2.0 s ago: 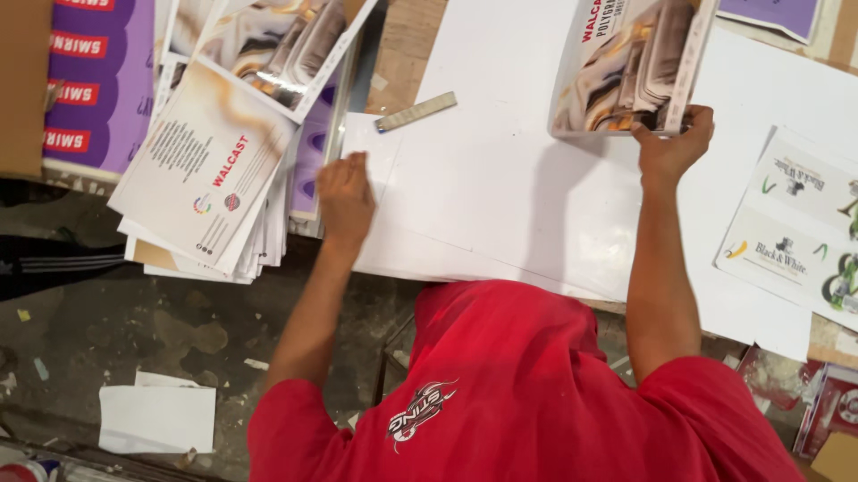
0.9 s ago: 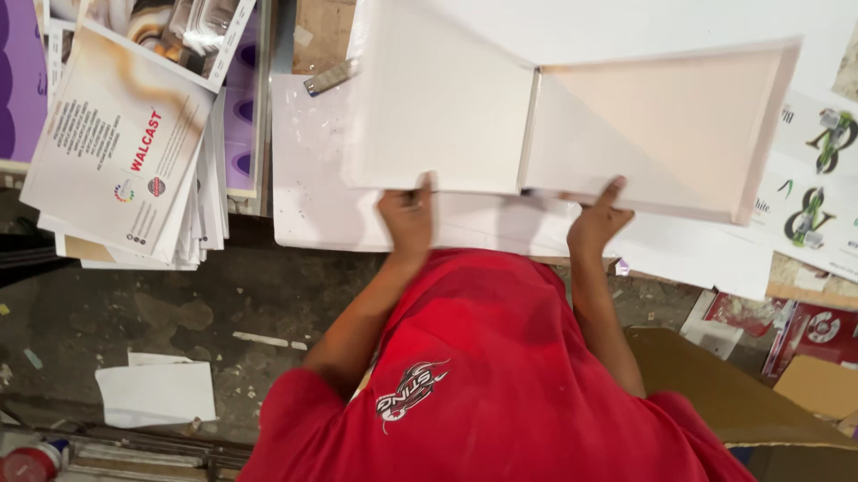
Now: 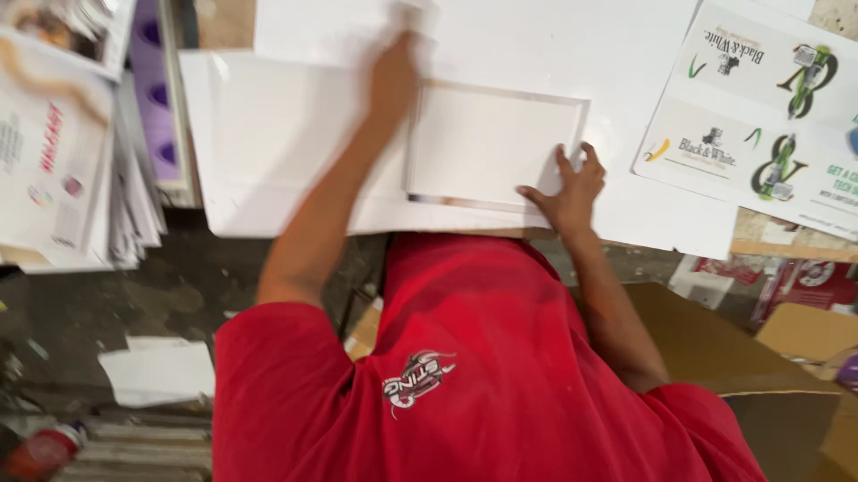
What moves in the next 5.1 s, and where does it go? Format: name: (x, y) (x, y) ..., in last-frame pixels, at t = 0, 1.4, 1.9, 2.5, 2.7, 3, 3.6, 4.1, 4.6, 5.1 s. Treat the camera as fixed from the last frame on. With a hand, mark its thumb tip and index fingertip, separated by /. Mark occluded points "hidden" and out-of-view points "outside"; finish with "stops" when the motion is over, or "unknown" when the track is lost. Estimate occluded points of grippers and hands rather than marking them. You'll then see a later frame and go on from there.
flat metal creasing tool with blue tip: (406, 29) hidden hidden (302, 168) (325, 154) (359, 132) (518, 227) (520, 188) outside outside
Walcast printed folder cover: (414, 141) (407, 140) (408, 136) (402, 138) (404, 139) (397, 147) stops
left hand: (418, 43)/(420, 22) (516, 78)/(515, 45) (439, 114)/(428, 75) (323, 167)/(308, 151) (239, 168)/(224, 159) (367, 146)/(365, 133) (512, 243)/(521, 235) (528, 192)/(541, 179) outside outside
right hand: (520, 193)/(563, 151) (524, 194)/(579, 130) (550, 176)/(577, 125) (564, 167)/(570, 126) (564, 167)/(572, 126) (548, 199)/(563, 175) (518, 242)/(558, 201) (519, 244)/(530, 210) outside outside

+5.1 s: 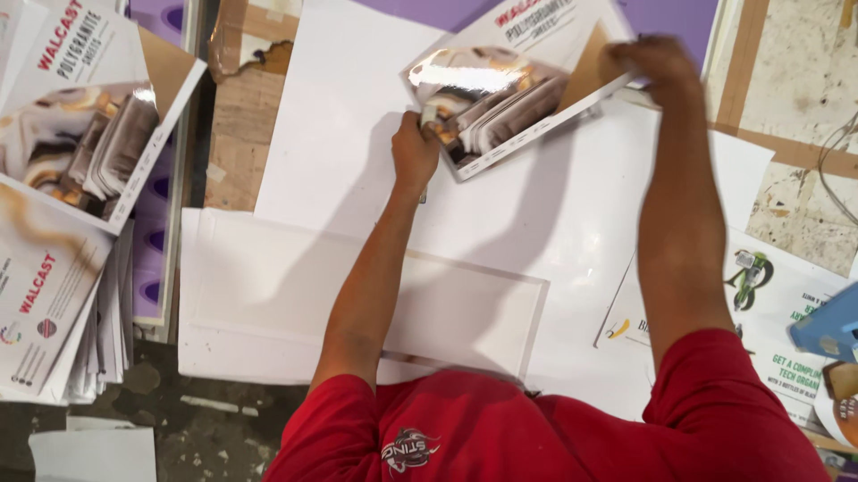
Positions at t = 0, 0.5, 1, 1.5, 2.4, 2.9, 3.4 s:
flat metal creasing tool with blue tip: (426, 150) (358, 263) (464, 187) (336, 153) (548, 151) (432, 100) hidden
Walcast printed folder cover: (516, 78) (469, 128) (444, 159) (456, 162) (446, 172) (431, 167) (431, 170)
left hand: (434, 118)/(428, 119) (314, 216)/(323, 198) (461, 203)/(458, 189) (344, 172)/(340, 145) (546, 160)/(545, 132) (427, 101)/(420, 79) unknown

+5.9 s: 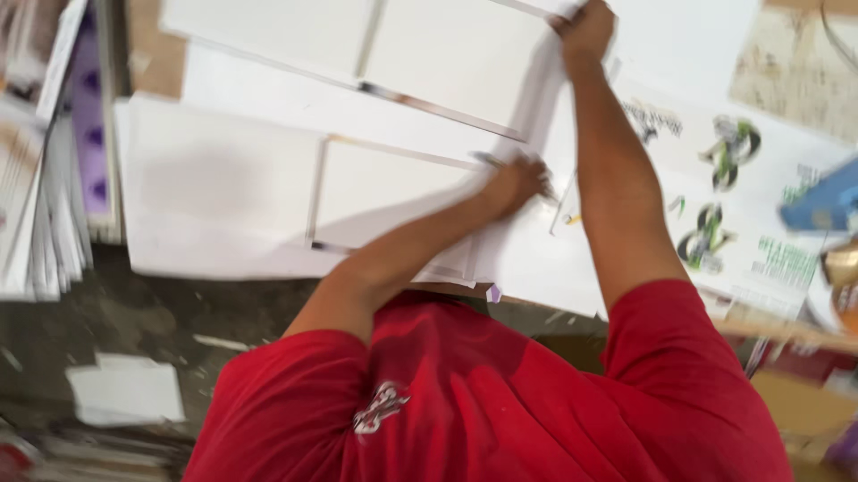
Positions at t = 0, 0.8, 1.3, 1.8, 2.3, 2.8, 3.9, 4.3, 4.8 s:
flat metal creasing tool with blue tip: (520, 178) (472, 178) (472, 178) (472, 178) (472, 178) (472, 178) (472, 178) (529, 166) (453, 158)
Walcast printed folder cover: (319, 191) (348, 199) (358, 206) (363, 204) (364, 198) (370, 194) (386, 195) (392, 201) (391, 201)
Walcast printed folder cover: (371, 37) (325, 34) stops
left hand: (534, 194)/(547, 191) (288, 204)/(273, 205) (213, 182)/(226, 192) (233, 183)/(224, 177) (215, 177)/(196, 180) (225, 204)/(223, 182) (267, 223)/(252, 203) (342, 207)/(353, 195) (455, 153)/(469, 134)
right hand: outside (354, 149)/(359, 112) (221, 82)/(219, 66) (224, 86)/(215, 78) (220, 97)/(200, 57) (246, 103)/(233, 98) (219, 84)/(231, 77) (509, 131)/(525, 96) (478, 170)/(463, 173)

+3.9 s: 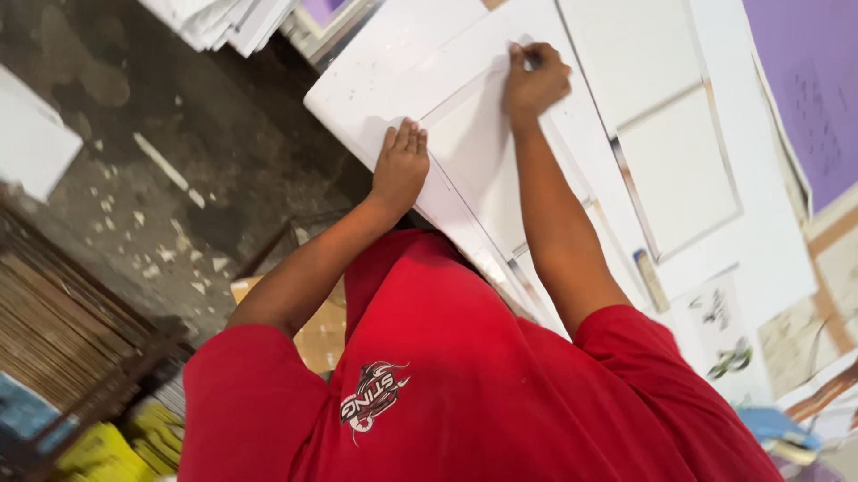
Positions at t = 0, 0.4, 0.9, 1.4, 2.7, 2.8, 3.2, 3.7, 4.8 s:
flat metal creasing tool with blue tip: (652, 281) (672, 306) (654, 269) (517, 29) outside outside (438, 20) (562, 15) (382, 115)
Walcast printed folder cover: (547, 230) (546, 237) (541, 234) (553, 231) outside outside outside stops
Walcast printed folder cover: (660, 107) (660, 107) (660, 107) (660, 107) (660, 107) (660, 107) (660, 107) (678, 114) (521, 227)
Walcast printed folder cover: hidden hidden hidden hidden (681, 109) (671, 120) (677, 115) (769, 262) (748, 255)
left hand: (416, 155)/(420, 130) (511, 210)/(526, 209) (638, 257)/(647, 249) (519, 59)/(540, 61) outside outside (440, 25)/(432, 15) outside (399, 110)/(400, 115)
right hand: (513, 35)/(526, 40) (650, 259)/(687, 252) (620, 270)/(604, 261) (507, 126)/(532, 102) (607, 84)/(684, 67) (624, 123)/(711, 125) (649, 165)/(691, 183) (743, 336)/(739, 329) (496, 51)/(499, 41)

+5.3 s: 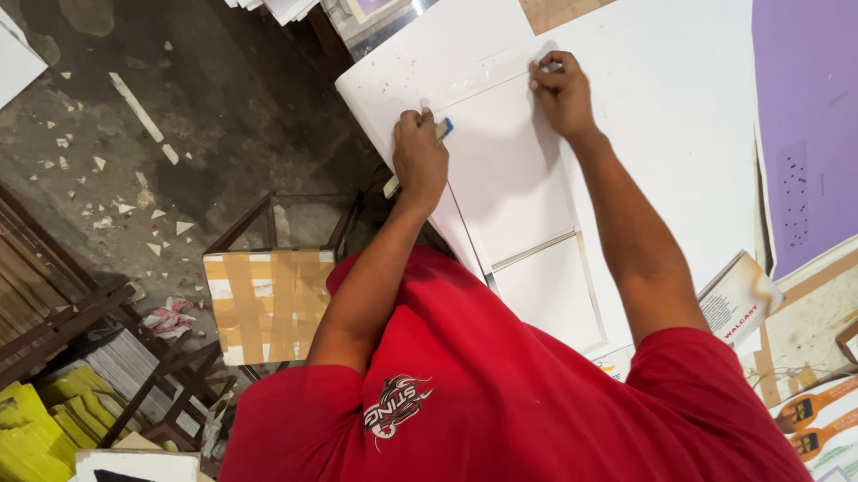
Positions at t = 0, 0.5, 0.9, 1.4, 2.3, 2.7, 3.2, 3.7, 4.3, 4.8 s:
flat metal creasing tool with blue tip: (416, 161) (400, 131) (401, 145) (400, 190) (469, 127) (385, 208) (517, 105) (412, 167) (337, 47) outside
Walcast printed folder cover: (534, 252) (532, 251) (543, 259) (551, 272) (569, 271) (571, 268) (569, 270) (565, 275) (495, 32) outside
left hand: (432, 132)/(428, 112) (426, 111)/(416, 112) (431, 140)/(433, 139) (433, 197)/(433, 187) (490, 159)/(502, 157) (407, 228)/(426, 228) (536, 131)/(549, 137) (406, 178)/(415, 171) (385, 45)/(366, 42) outside
right hand: (532, 80)/(530, 68) (529, 76)/(527, 57) (531, 93)/(521, 82) (512, 121)/(524, 114) (540, 148)/(543, 143) (540, 144)/(538, 139) (548, 149)/(566, 132) (524, 143)/(535, 136) (475, 92)/outside unknown

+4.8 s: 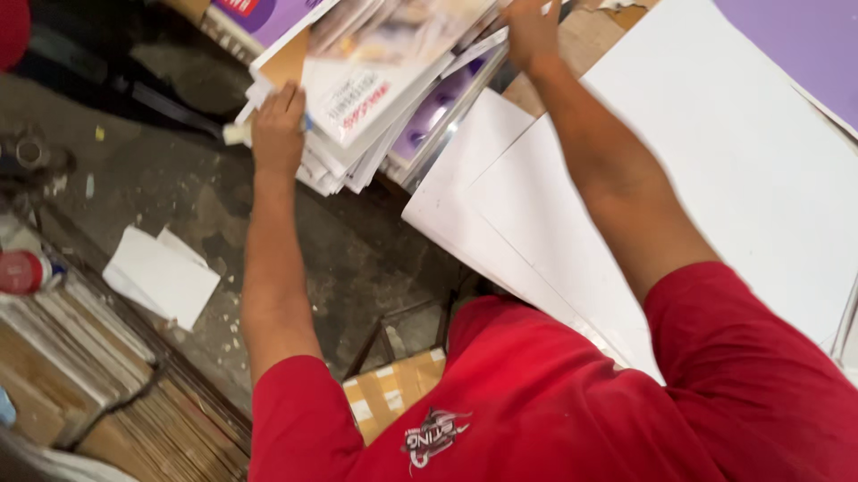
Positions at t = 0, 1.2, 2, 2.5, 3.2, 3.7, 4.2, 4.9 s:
flat metal creasing tool with blue tip: (265, 130) (532, 243) (691, 356) (512, 152) (517, 191) (632, 343) (686, 385) (670, 210)
Walcast printed folder cover: (395, 47) (414, 44) (414, 44) (414, 44) (414, 44) hidden hidden hidden
Walcast printed folder cover: hidden (816, 307) (712, 382) (663, 291) (648, 282) (618, 292) (618, 283) (605, 277)
left hand: (292, 113)/(301, 92) (558, 248)/(574, 234) (719, 414)/(712, 290) (531, 165)/(517, 135) (513, 200)/(524, 174) (626, 347)/(636, 328) (683, 404)/(697, 389) (680, 221)/(671, 205)

